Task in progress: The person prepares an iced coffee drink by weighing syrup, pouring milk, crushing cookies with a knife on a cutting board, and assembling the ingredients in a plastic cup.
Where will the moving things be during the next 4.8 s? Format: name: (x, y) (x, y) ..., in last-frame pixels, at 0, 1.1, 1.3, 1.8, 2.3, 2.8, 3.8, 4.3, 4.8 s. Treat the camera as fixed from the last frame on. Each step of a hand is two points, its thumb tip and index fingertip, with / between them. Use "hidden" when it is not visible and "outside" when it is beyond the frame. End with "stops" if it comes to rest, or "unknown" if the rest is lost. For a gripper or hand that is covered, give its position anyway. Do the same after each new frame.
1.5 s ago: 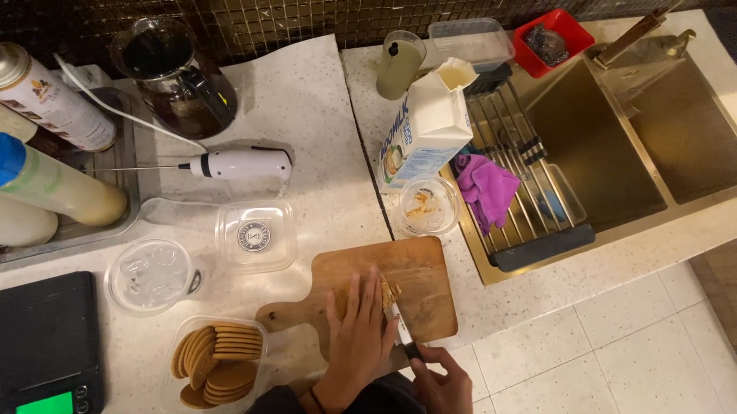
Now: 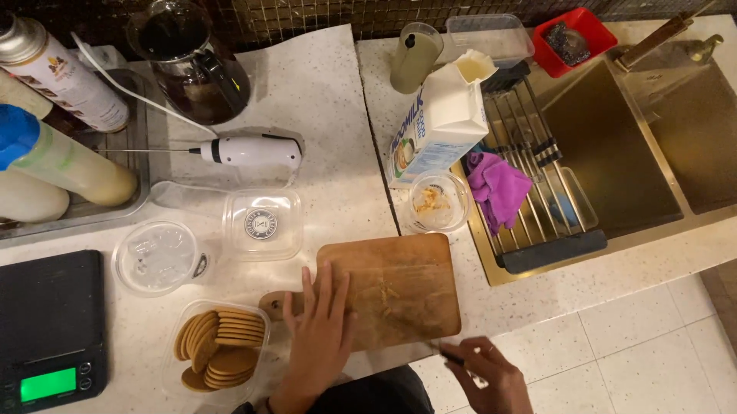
kitchen knife with yellow handle: (443, 351) (412, 336) (456, 300) (537, 277) (454, 278) stops
clear plastic cup with ice and cookie crumbs: (435, 204) (435, 204) (435, 204) (435, 204) (435, 204) (407, 221) outside stops
Indomilk carton: (440, 124) (440, 124) (440, 124) (440, 124) (440, 124) (440, 124) (440, 124) (470, 119) (173, 255)
chopped cookie pieces: (397, 310) (391, 290) (426, 245) (433, 206) (433, 206) hidden hidden hidden hidden
left hand: (356, 313)/(347, 272) (399, 317)/(380, 270) (431, 299)/(420, 248) (431, 219)/(435, 198) (391, 246)/(392, 219) (172, 398)/(160, 377) (129, 403)/(112, 390) (90, 408)/(90, 406) outside
right hand: (448, 363)/(444, 344) (422, 359)/(418, 352) (464, 329)/(463, 308) (540, 309)/(540, 291) (453, 252)/(472, 224) (385, 252)/(421, 198) (180, 242)/(181, 214) (462, 97)/(521, 129) (179, 258)/(239, 182)

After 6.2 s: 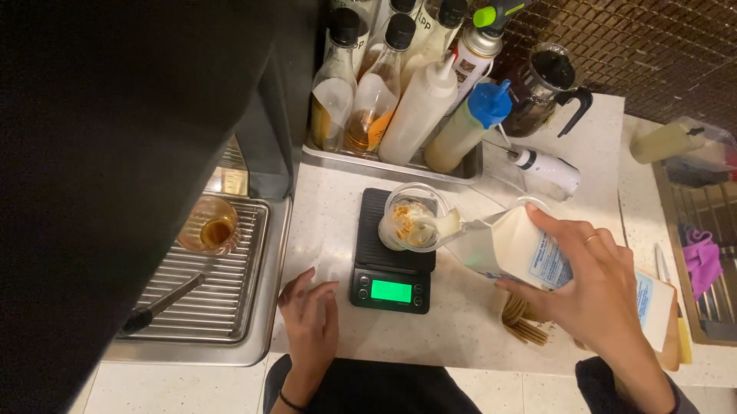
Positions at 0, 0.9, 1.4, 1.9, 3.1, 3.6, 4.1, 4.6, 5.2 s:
Indomilk carton: (547, 259) (535, 252) (573, 262) (513, 251) (517, 236) outside (669, 193) (676, 201) (692, 217)
small espresso glass: (100, 233) (100, 233) (100, 233) (100, 233) (100, 233) (100, 233) (100, 233) (100, 233) (125, 384)
left hand: (330, 296)/(336, 284) (328, 296)/(335, 285) (384, 337)/(398, 323) (418, 338)/(412, 325) (420, 338)/(412, 322) (427, 329)/(412, 312) (416, 366)/(415, 347) (138, 343)/(58, 327) outside/(123, 358)
right hand: (502, 290)/(530, 216) (504, 286)/(537, 208) (559, 284)/(627, 211) (490, 289)/(527, 214) (507, 269)/(553, 189) outside (707, 184)/outside unknown

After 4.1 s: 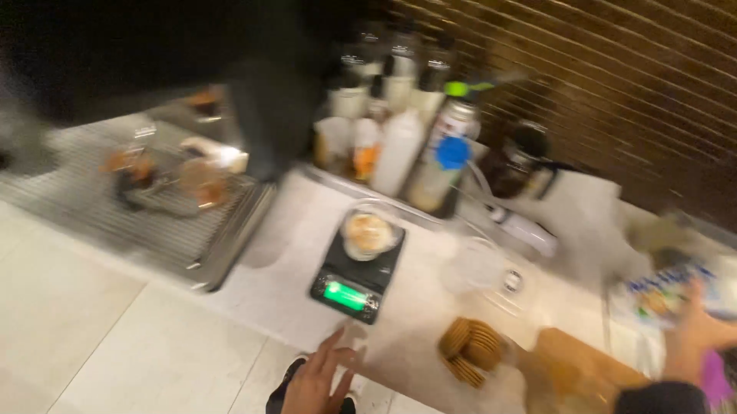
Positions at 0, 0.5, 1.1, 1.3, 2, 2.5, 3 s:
Indomilk carton: (674, 290) (660, 287) (631, 281) stops
small espresso glass: (132, 170) (132, 170) (104, 256) (153, 336) (391, 238) (400, 218) (393, 219)
left hand: (348, 370)/(351, 351) (128, 236)/(88, 206) (117, 289)/(115, 239) (158, 364)/(173, 305) (272, 352)/(289, 326) (254, 347)/(272, 332) (207, 350)/(222, 346)

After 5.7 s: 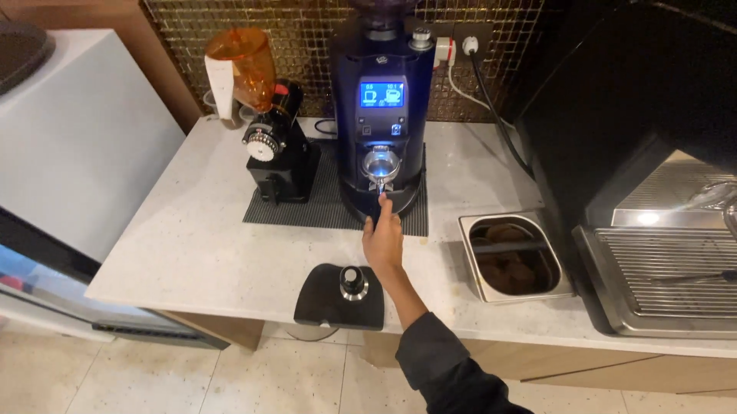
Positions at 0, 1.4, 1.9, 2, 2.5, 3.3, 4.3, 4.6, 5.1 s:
right hand: (369, 221)/(381, 197) outside outside outside outside outside outside outside outside

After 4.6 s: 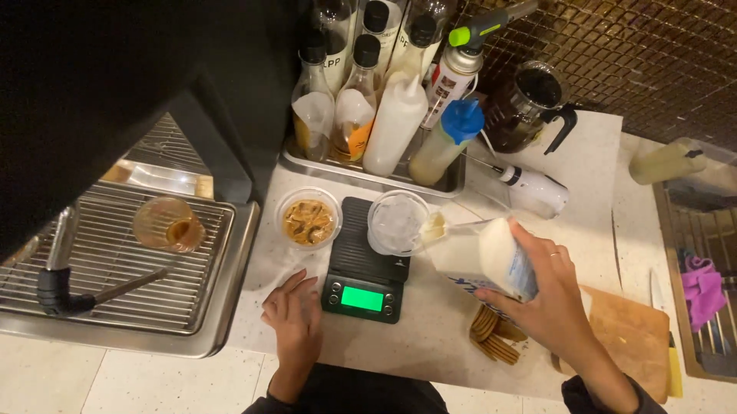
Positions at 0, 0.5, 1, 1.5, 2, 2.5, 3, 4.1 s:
Indomilk carton: (489, 259) (482, 265) (467, 268) (467, 274) (442, 255) (473, 268) (492, 268) (484, 241)
right hand: (478, 295)/(514, 223) (475, 299)/(497, 223) (480, 301)/(498, 225) (481, 301)/(500, 222) (472, 292)/(511, 213) (473, 298)/(496, 223) (480, 297)/(498, 220) (488, 279)/(541, 200)

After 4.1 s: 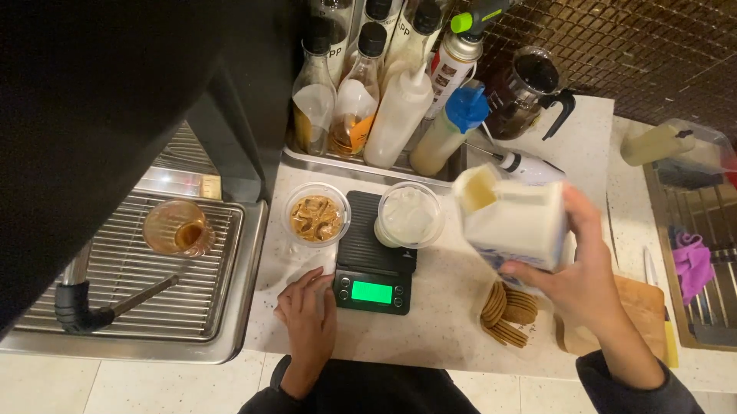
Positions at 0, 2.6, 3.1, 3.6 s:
Indomilk carton: (516, 230) (699, 204) stops
clear plastic cup with ice: (408, 216) (425, 213) (480, 205) (475, 204)
small steel milk pitcher: hidden hidden (437, 205) (384, 204)
left hand: (328, 293)/(332, 278) (442, 231)/(381, 188) (478, 229)/(460, 200) (415, 383)/(425, 360)

